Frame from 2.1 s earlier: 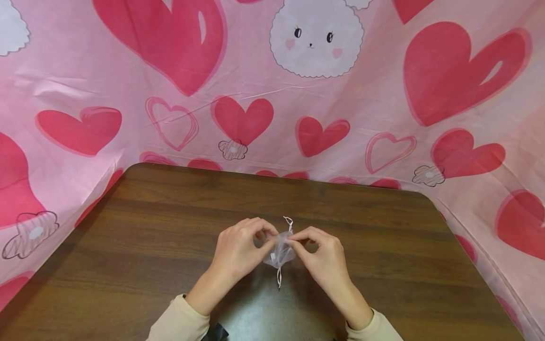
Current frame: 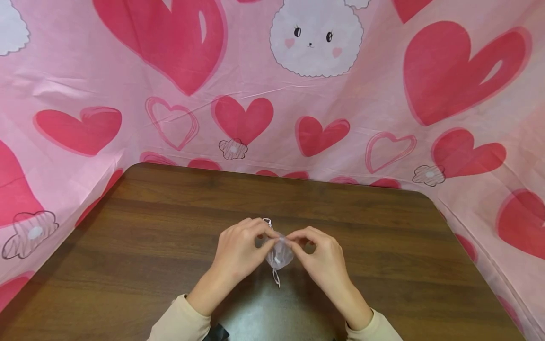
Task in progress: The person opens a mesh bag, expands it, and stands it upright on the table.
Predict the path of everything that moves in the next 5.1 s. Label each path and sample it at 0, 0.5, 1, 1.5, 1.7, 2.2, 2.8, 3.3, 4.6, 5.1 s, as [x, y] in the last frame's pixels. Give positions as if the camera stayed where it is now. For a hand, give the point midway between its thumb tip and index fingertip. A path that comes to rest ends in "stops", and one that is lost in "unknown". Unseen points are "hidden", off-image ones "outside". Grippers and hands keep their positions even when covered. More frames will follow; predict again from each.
sheer white drawstring mesh bag: [279, 253] [277, 250] [283, 247] [277, 251] [276, 249] [279, 242] [287, 240] [278, 244] stops

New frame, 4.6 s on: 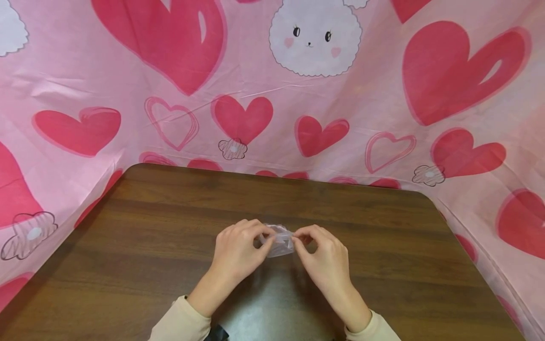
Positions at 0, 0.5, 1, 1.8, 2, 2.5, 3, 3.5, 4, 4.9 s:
right hand: [295, 240] [292, 241] [292, 242] [290, 246] [293, 247] [289, 242] [292, 245] [289, 241] [293, 241] [284, 247]

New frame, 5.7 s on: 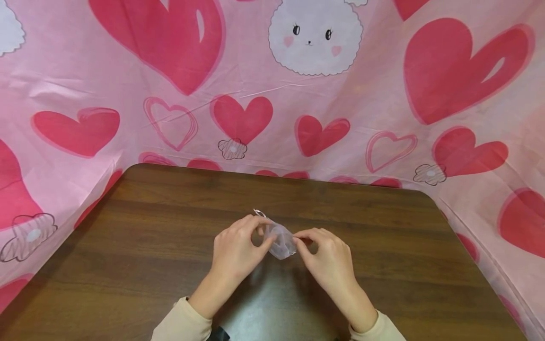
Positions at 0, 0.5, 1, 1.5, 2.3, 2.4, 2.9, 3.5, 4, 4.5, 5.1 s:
sheer white drawstring mesh bag: [280, 241] [277, 243] [280, 236] [279, 238] [277, 239] [278, 239] [282, 235] [287, 231] [283, 234] [281, 243] [280, 244]
left hand: [273, 233] [266, 232] [266, 231] [267, 229] [263, 226] [262, 224] [264, 226] [266, 231] [257, 228] [266, 221] [275, 230]
right hand: [294, 242] [286, 247] [296, 238] [291, 242] [298, 236] [299, 236] [300, 236] [308, 228] [301, 231] [296, 235] [293, 235]

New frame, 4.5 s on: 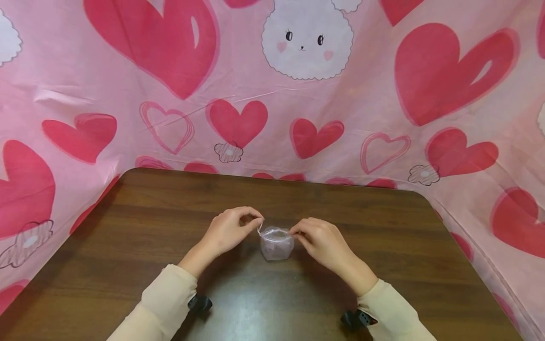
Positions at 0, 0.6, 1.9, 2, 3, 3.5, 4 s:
left hand: [262, 223] [271, 232] [266, 240] [267, 240] [269, 237] [271, 232] [271, 230]

